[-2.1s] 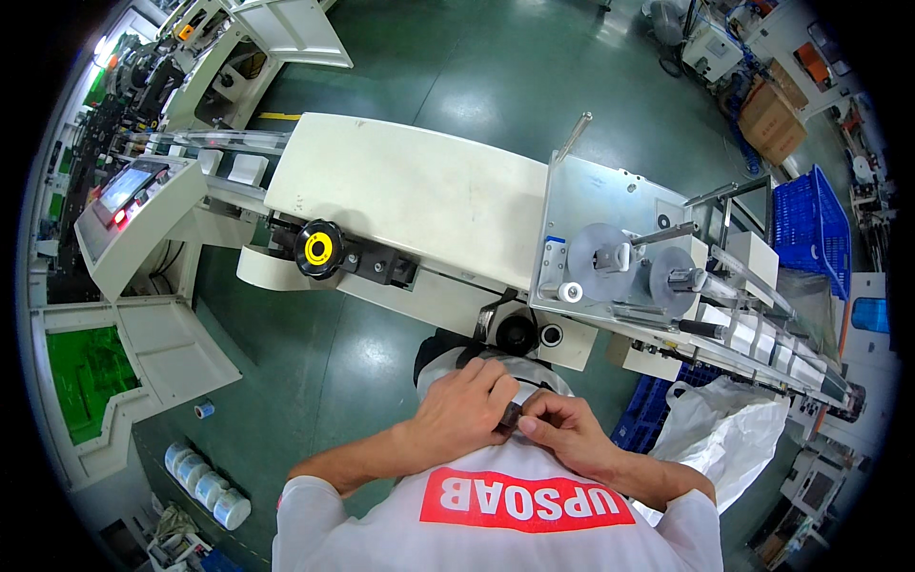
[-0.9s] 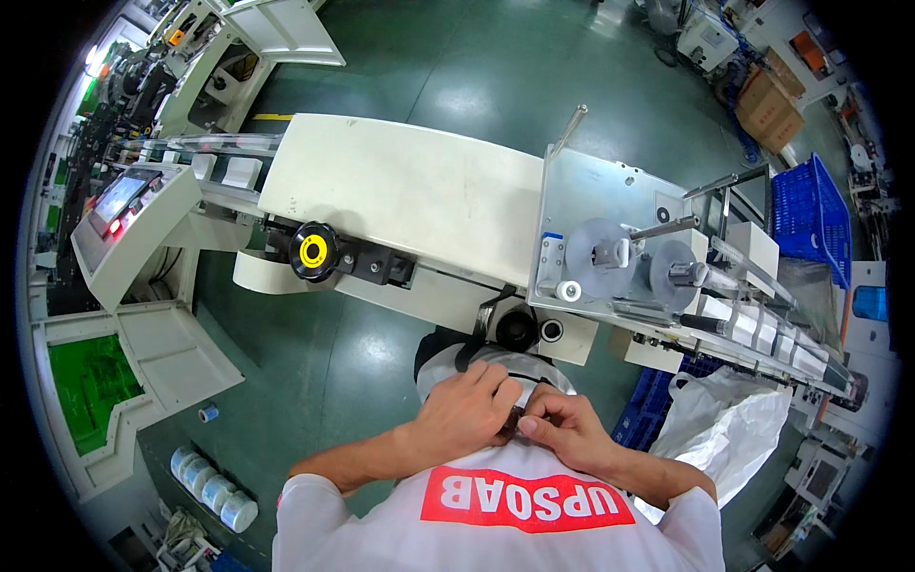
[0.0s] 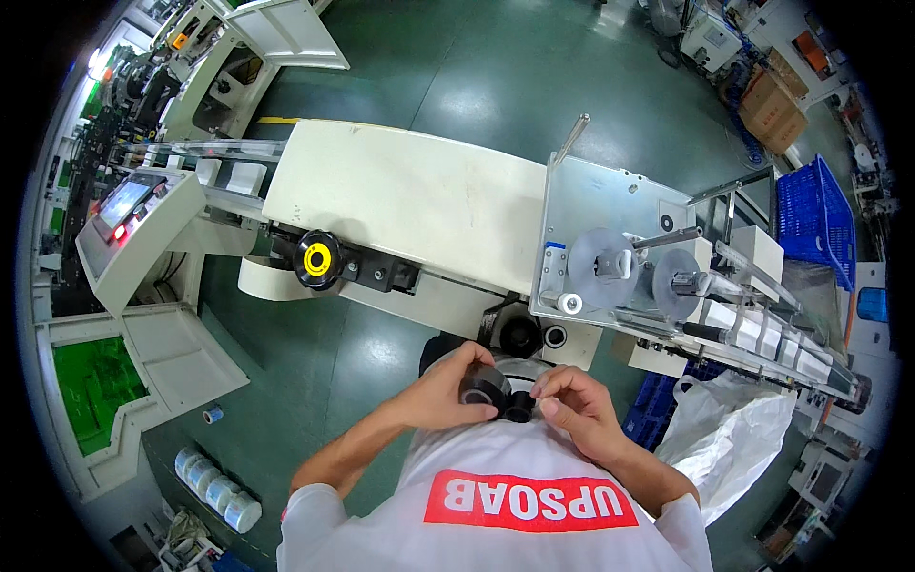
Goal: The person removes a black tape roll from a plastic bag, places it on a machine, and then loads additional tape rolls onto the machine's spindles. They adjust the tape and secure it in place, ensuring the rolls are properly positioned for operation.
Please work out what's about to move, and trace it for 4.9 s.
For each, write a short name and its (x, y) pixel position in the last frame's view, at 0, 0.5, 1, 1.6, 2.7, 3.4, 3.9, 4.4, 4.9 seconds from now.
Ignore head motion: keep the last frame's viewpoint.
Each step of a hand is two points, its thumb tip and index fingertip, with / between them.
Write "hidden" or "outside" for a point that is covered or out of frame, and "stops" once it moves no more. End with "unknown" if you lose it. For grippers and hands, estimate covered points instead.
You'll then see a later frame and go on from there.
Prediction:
large black tape roll: (485, 389) (476, 388) (458, 356) (460, 354) (437, 313) (425, 304) (480, 408) (539, 414) (528, 423)
small black spool core: (519, 406) (533, 382) (550, 383) (589, 398) (593, 434) (575, 428) (589, 409) (596, 406) (581, 424)
left hand: (494, 413)/(490, 365) (482, 395)/(490, 365) (455, 355)/(460, 328) (453, 363)/(450, 325) (412, 314)/(428, 285) (395, 309)/(417, 288) (507, 411)/(511, 381) (567, 415)/(578, 367) (555, 426)/(579, 393)
right hand: (544, 407)/(544, 397) (556, 400)/(566, 377) (569, 406)/(596, 384) (582, 420)/(625, 415) (615, 463)/(618, 435) (600, 430)/(605, 409) (610, 415)/(631, 397) (609, 399)/(631, 376) (593, 409)/(591, 392)

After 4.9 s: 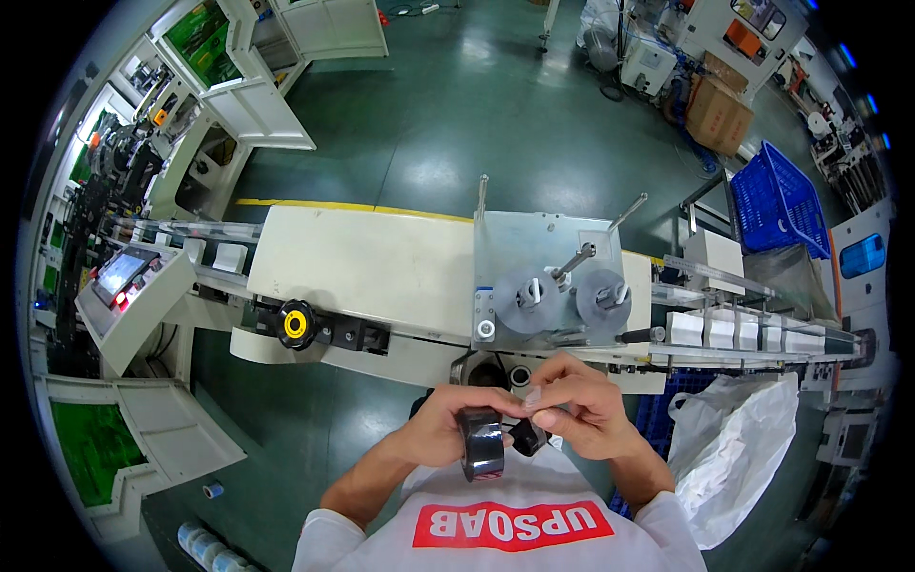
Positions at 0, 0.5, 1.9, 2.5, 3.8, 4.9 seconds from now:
large black tape roll: (482, 443) (479, 450) (436, 467) (440, 474) (466, 474) (383, 388)
small black spool core: (528, 436) (523, 446) (512, 446) (507, 453) (544, 397) (543, 400)
left hand: (509, 444)/(524, 411) (497, 452)/(513, 426) (461, 475)/(466, 413) (460, 487)/(481, 436) (490, 477)/(504, 412) (377, 368)/(379, 369)
right hand: (534, 420)/(526, 404) (517, 440)/(519, 415) (516, 462)/(520, 445) (512, 470)/(516, 455) (555, 414)/(562, 385) (547, 417)/(555, 388)

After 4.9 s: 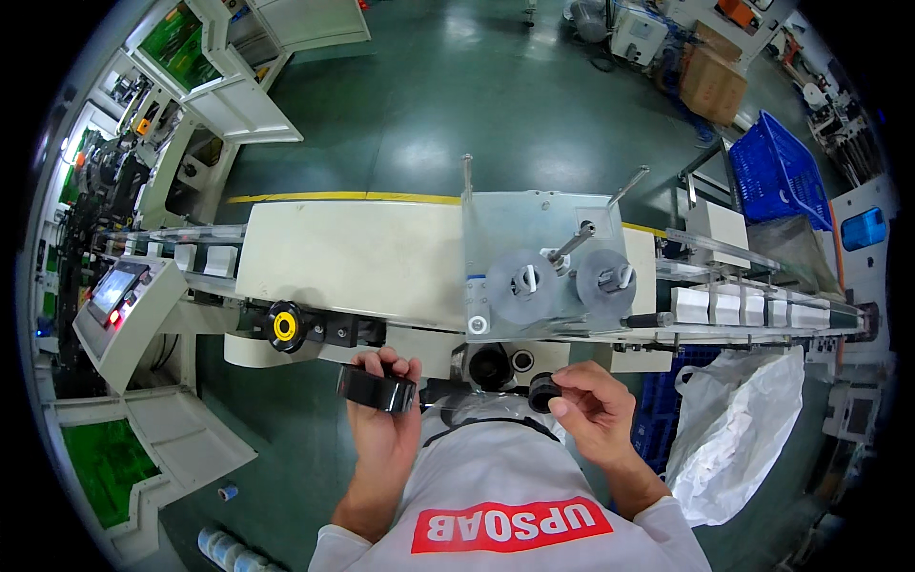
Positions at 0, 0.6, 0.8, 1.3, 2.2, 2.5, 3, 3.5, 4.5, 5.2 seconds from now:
large black tape roll: (376, 389) (358, 369) (357, 375) (361, 373) (372, 367) (369, 370) (378, 388) (379, 388) (316, 385) (319, 383)
small black spool core: (545, 392) (512, 419) (508, 412) (499, 405) (512, 406) (506, 420) (494, 437) (489, 445) (504, 410) (496, 406)
left hand: (368, 368)/(370, 368) (343, 346)/(358, 354) (342, 351)/(360, 358) (349, 353)/(362, 355) (375, 361)/(363, 343) (368, 358)/(365, 350) (363, 370)/(374, 369) (366, 371)/(373, 371) (302, 357)/(326, 361) (304, 361)/(324, 360)
right hand: (549, 410)/(556, 379) (519, 436)/(516, 417) (515, 428)/(506, 405) (499, 429)/(502, 387) (506, 428)/(510, 381) (497, 428)/(491, 397) (504, 448)/(489, 418) (511, 458)/(491, 425) (506, 431)/(497, 396) (502, 429)/(496, 393)

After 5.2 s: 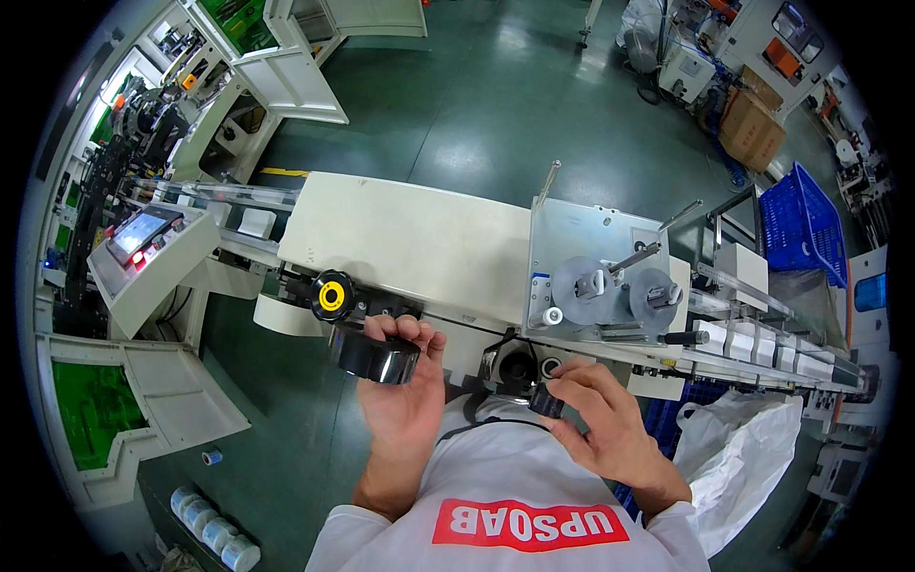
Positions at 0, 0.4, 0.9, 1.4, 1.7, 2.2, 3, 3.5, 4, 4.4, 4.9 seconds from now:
large black tape roll: (375, 355) (400, 340) (406, 348) (417, 351) (410, 356) (403, 364) (424, 368) (432, 377) (429, 371) (433, 379) (430, 341)
small black spool core: (548, 399) (544, 409) (543, 405) (541, 406) (536, 398) (537, 395) (537, 403) (526, 390) (513, 376) (518, 382) (524, 378)
left hand: (362, 330)/(384, 332) (397, 325)/(409, 323) (403, 330)/(414, 334) (409, 337)/(425, 334) (409, 338)/(417, 336) (401, 344)/(407, 342) (420, 339)/(432, 350) (434, 332)/(443, 352) (425, 325)/(442, 346) (424, 334)/(447, 352) (425, 301)/(451, 319)
right hand: (547, 423)/(552, 385) (539, 427)/(539, 391) (536, 420)/(534, 385) (532, 423)/(526, 382) (533, 417)/(528, 369) (528, 412)/(540, 377) (525, 422)/(525, 368) (523, 407)/(529, 374) (520, 402)/(511, 355) (513, 407)/(523, 361) (511, 399)/(524, 353)

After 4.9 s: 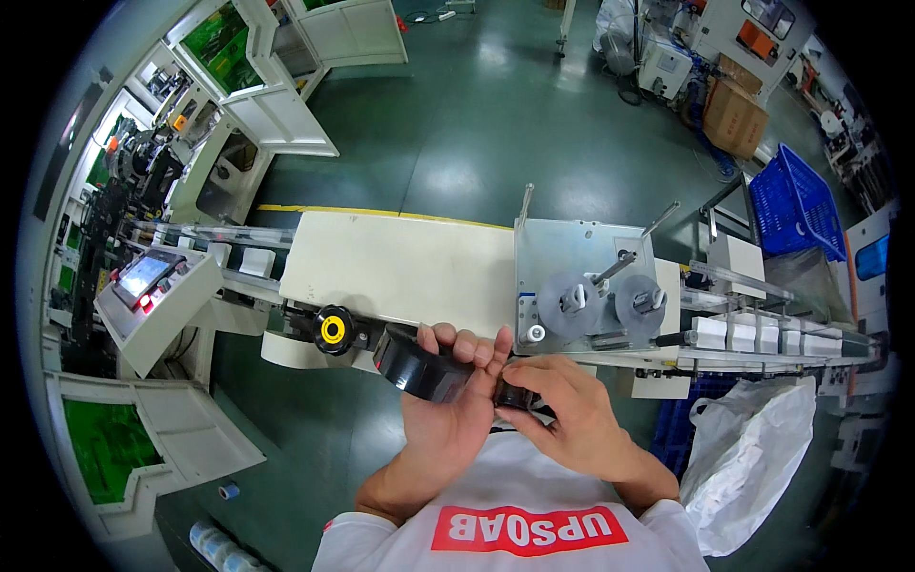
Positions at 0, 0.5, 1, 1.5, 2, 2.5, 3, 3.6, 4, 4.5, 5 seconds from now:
large black tape roll: (423, 366) (424, 355) (383, 347) (380, 297) (393, 282) (506, 265) (544, 276) (562, 291) (567, 296) stops
small black spool core: (515, 393) (527, 386) (568, 391) (638, 388) (683, 392) (730, 418) (737, 444) (763, 428) (753, 449) (738, 465) (739, 460)
left hand: (416, 329)/(441, 344) (420, 324)/(454, 329) (377, 318)/(378, 320) (378, 301)/(367, 258) (391, 282)/(398, 242) (510, 246)/(508, 213) (542, 260)/(545, 229) (564, 276)/(567, 255) (573, 279)/(578, 268) (572, 285)/(579, 273) (576, 290)/(582, 274)
right hand: (505, 413)/(511, 370) (522, 406)/(535, 373) (574, 414)/(565, 381) (641, 406)/(636, 370) (685, 411)/(682, 373) (726, 430)/(729, 400) (733, 455)/(737, 428) (761, 437)/(765, 410) (749, 458)/(756, 432) (732, 476)/(740, 449) (732, 468)/(741, 442)

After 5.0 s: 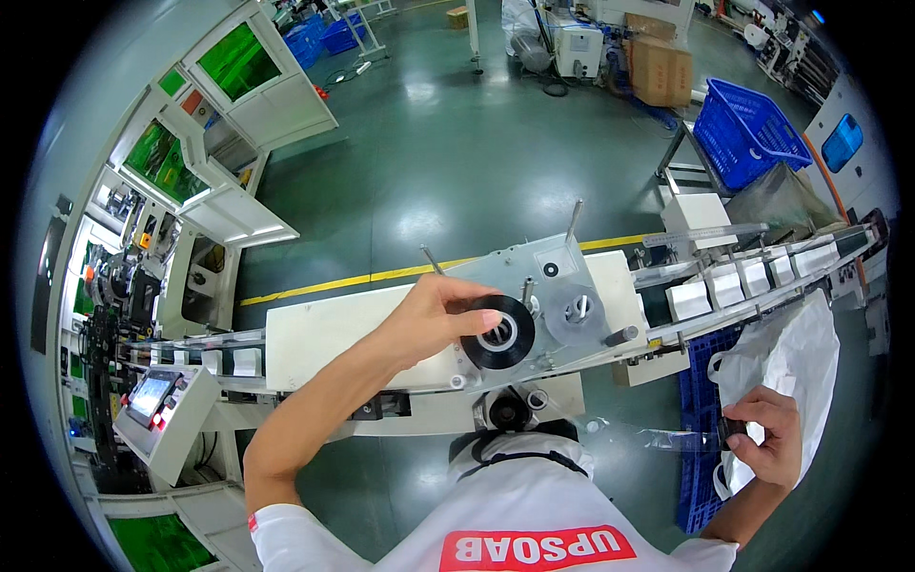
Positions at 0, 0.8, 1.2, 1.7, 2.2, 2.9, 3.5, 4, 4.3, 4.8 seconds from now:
large black tape roll: (497, 332) (502, 333) (502, 333) (503, 335) (568, 323) (614, 323) (571, 329) (526, 340) stops
small black spool core: (732, 432) (728, 422) (734, 424) (735, 428) (715, 372) (673, 292) (655, 314) (613, 342) (604, 358) (589, 366)
metal plate with spindles: (526, 303) (526, 303) (526, 303) (526, 303) (594, 290) (594, 276) (577, 283) (543, 300) stops
left hand: (498, 324)/(506, 304) (498, 350)/(505, 314) (497, 357)/(505, 320) (497, 359)/(508, 318) (552, 366)/(552, 298) (608, 358)/(603, 291) (560, 362)/(577, 295) (509, 377)/(536, 303) (524, 361)/(532, 321) (524, 362)/(532, 328)
right hand: (726, 442)/(730, 412) (725, 436)/(726, 402) (728, 439)/(731, 406) (729, 442)/(734, 407) (714, 386)/(712, 355) (671, 294)/(669, 272) (657, 311)/(650, 289) (616, 345)/(611, 322) (603, 362)/(592, 333) (594, 369)/(574, 344)

